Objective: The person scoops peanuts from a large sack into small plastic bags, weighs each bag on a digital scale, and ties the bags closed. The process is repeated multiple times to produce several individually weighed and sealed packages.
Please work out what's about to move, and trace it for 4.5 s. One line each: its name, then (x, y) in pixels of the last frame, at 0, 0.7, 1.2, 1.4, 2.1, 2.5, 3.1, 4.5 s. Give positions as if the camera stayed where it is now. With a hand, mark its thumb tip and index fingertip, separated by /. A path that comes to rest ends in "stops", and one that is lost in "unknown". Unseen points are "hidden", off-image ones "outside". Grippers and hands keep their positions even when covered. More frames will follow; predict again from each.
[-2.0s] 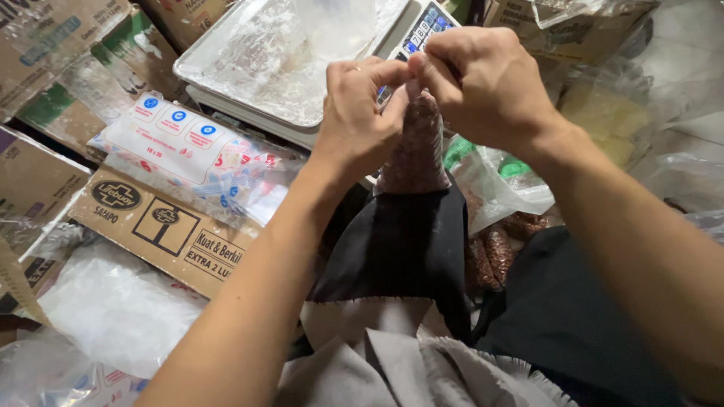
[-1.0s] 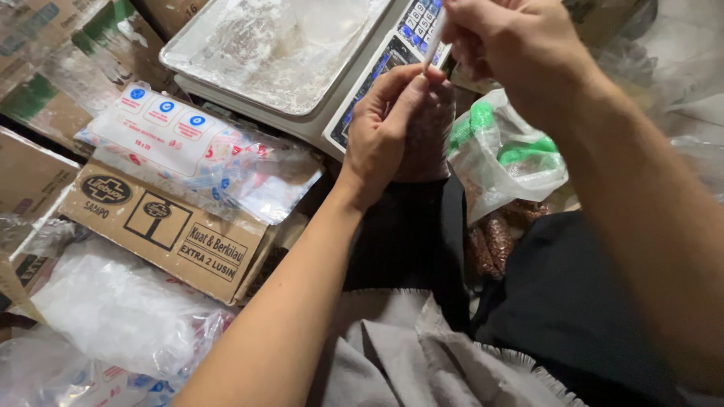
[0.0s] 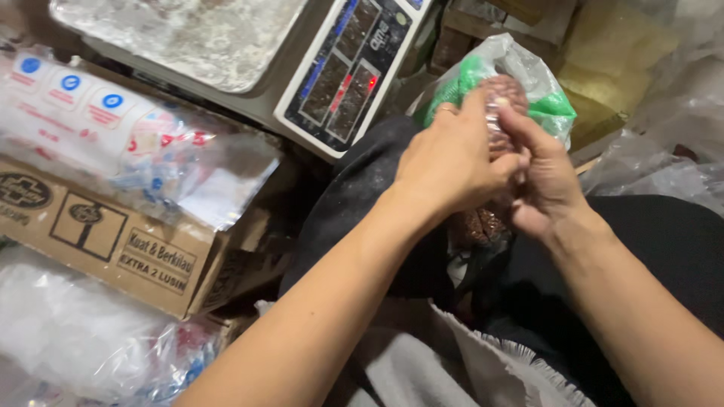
tied bag of peanuts: (503, 130) (600, 132) hidden hidden hidden hidden hidden hidden
white and green peanut sack: (498, 96) (498, 96) (498, 96) (498, 96) (498, 96) (498, 96) (498, 96) (495, 67)
left hand: (519, 163)/(476, 98) (600, 185)/(593, 148) (575, 141)/(572, 114) (546, 108)/(540, 78) outside outside outside (464, 53)/(455, 77)
right hand: (506, 111)/(486, 114) (627, 133)/(653, 114) (587, 116)/(584, 106) (562, 83)/(555, 74) outside outside outside (454, 112)/(473, 97)

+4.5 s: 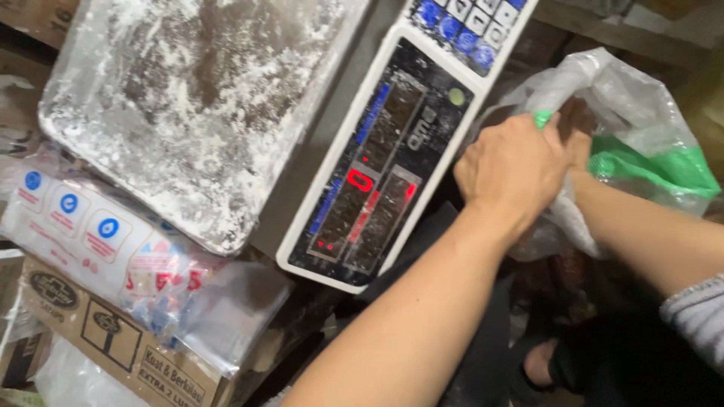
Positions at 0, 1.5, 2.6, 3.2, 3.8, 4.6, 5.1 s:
white and green peanut sack: (605, 147) (611, 155) (615, 170) (581, 149) (572, 159) (586, 183) (585, 152)
left hand: (554, 119)/(537, 140) (567, 154)/(544, 112) (573, 168)/(551, 122) (577, 158)/(548, 117) (574, 156)/(548, 123) (580, 198)/(550, 132) (567, 210)/(538, 150)
right hand: (533, 132)/(564, 110) (533, 146)/(522, 158) (685, 150)/(691, 145) (594, 145)/(621, 130) (589, 152)/(621, 136) outside (165, 55)/(89, 113)

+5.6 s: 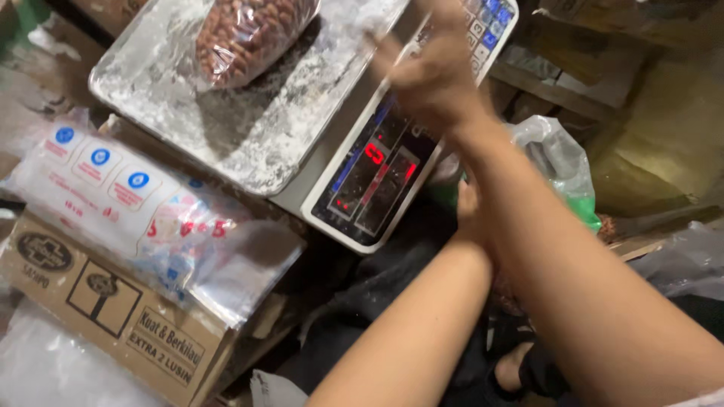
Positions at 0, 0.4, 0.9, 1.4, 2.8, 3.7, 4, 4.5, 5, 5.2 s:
small clear plastic bag: hidden hidden hidden hidden hidden (256, 306) (227, 283) (385, 193) (534, 236) (463, 299)
white and green peanut sack: (543, 175) (512, 189) (507, 190) (511, 193) (533, 270) stops
left hand: (522, 189)/(508, 158) (517, 194)/(506, 167) (517, 201)/(506, 164) (514, 188)/(510, 172) (233, 334)/(224, 301) (238, 301)/(234, 296) (225, 292)/(212, 286) (275, 280)/(318, 236) (405, 311)/(435, 293) (439, 275)/(432, 284)
right hand: (366, 46)/outside (506, 28)/(493, 33) (488, 19)/(483, 24) (488, 23)/(484, 25) (273, 330)/(256, 279) (266, 297)/(270, 287) (280, 248)/(273, 249) (580, 91)/(574, 104) outside (658, 216)/outside

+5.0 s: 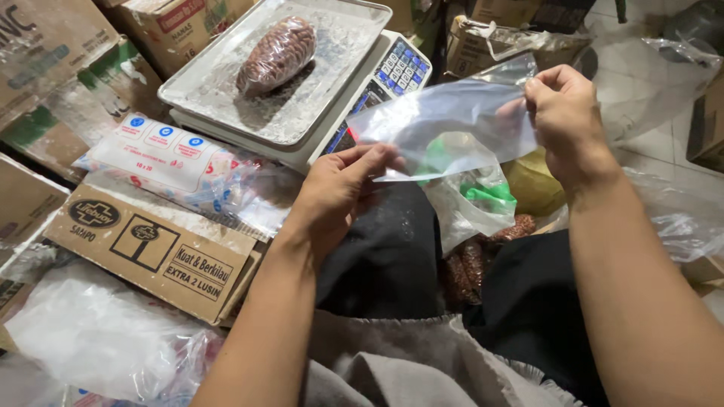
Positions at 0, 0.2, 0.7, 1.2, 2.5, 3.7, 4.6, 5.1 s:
small clear plastic bag: (443, 127) (412, 161) (428, 172) (472, 156) (446, 114) (434, 127) stops
white and green peanut sack: (469, 192) (469, 192) (469, 192) (469, 192) (470, 179) (457, 137) (457, 138) (466, 146)
left hand: (381, 145)/(396, 155) (397, 143)/(395, 158) (441, 160)/(438, 164) (463, 139)/(449, 150) (430, 124)/(434, 103) (424, 138)/(424, 121) (426, 136)/(431, 126) (423, 141)/(429, 129)
right hand: (526, 80)/(527, 81) (495, 109)/(522, 81) (445, 142)/(434, 153) (490, 143)/(509, 134) (493, 191)/(487, 183) (432, 200)/(432, 202) (442, 217)/(436, 224) (466, 200)/(449, 187)

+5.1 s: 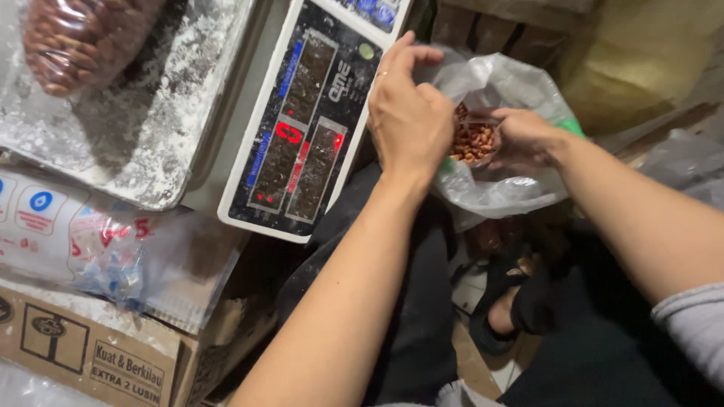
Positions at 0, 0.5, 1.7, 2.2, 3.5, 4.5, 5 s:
translucent plastic scoop: (477, 142) (500, 117) outside outside outside outside outside
small clear plastic bag: (443, 62) (435, 64) (494, 95) (502, 106) (526, 87) (562, 61) outside
white and green peanut sack: (498, 136) (498, 144) (489, 158) stops
left hand: (417, 90)/(430, 60) (420, 89)/(419, 47) (515, 77)/(509, 37) (534, 66)/(531, 28) (595, 31)/outside outside unknown
right hand: (495, 142)/(471, 114) (547, 128)/(533, 84) outside outside outside outside outside

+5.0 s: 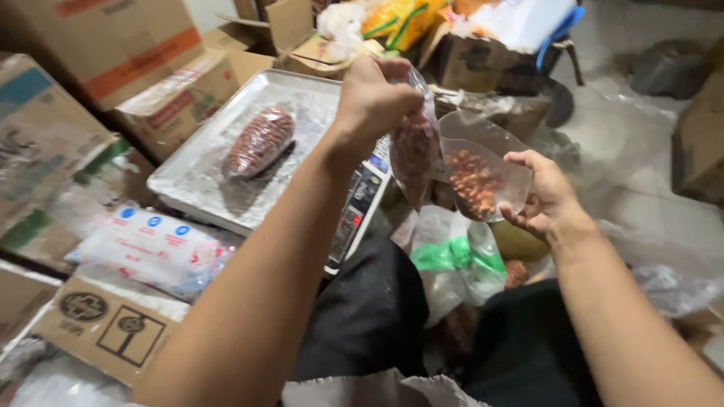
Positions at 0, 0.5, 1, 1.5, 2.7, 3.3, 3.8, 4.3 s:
translucent plastic scoop: (481, 170) (418, 142) (414, 166) (409, 165) hidden (298, 36) (306, 57) (353, 89)
small clear plastic bag: (414, 145) (282, 112) (273, 132) (276, 138) (283, 135) (280, 135) (278, 141) (278, 133)
left hand: (417, 96)/(417, 75) (258, 68)/(277, 43) (260, 67)/(253, 77) (224, 67)/(225, 81) (202, 54)/(233, 79) (207, 55)/(233, 80) (207, 67)/(233, 90) (215, 93)/(238, 100)
right hand: (512, 155)/(504, 167) (448, 127)/(447, 138) (439, 155)/(442, 165) (434, 154)/(440, 163) unknown

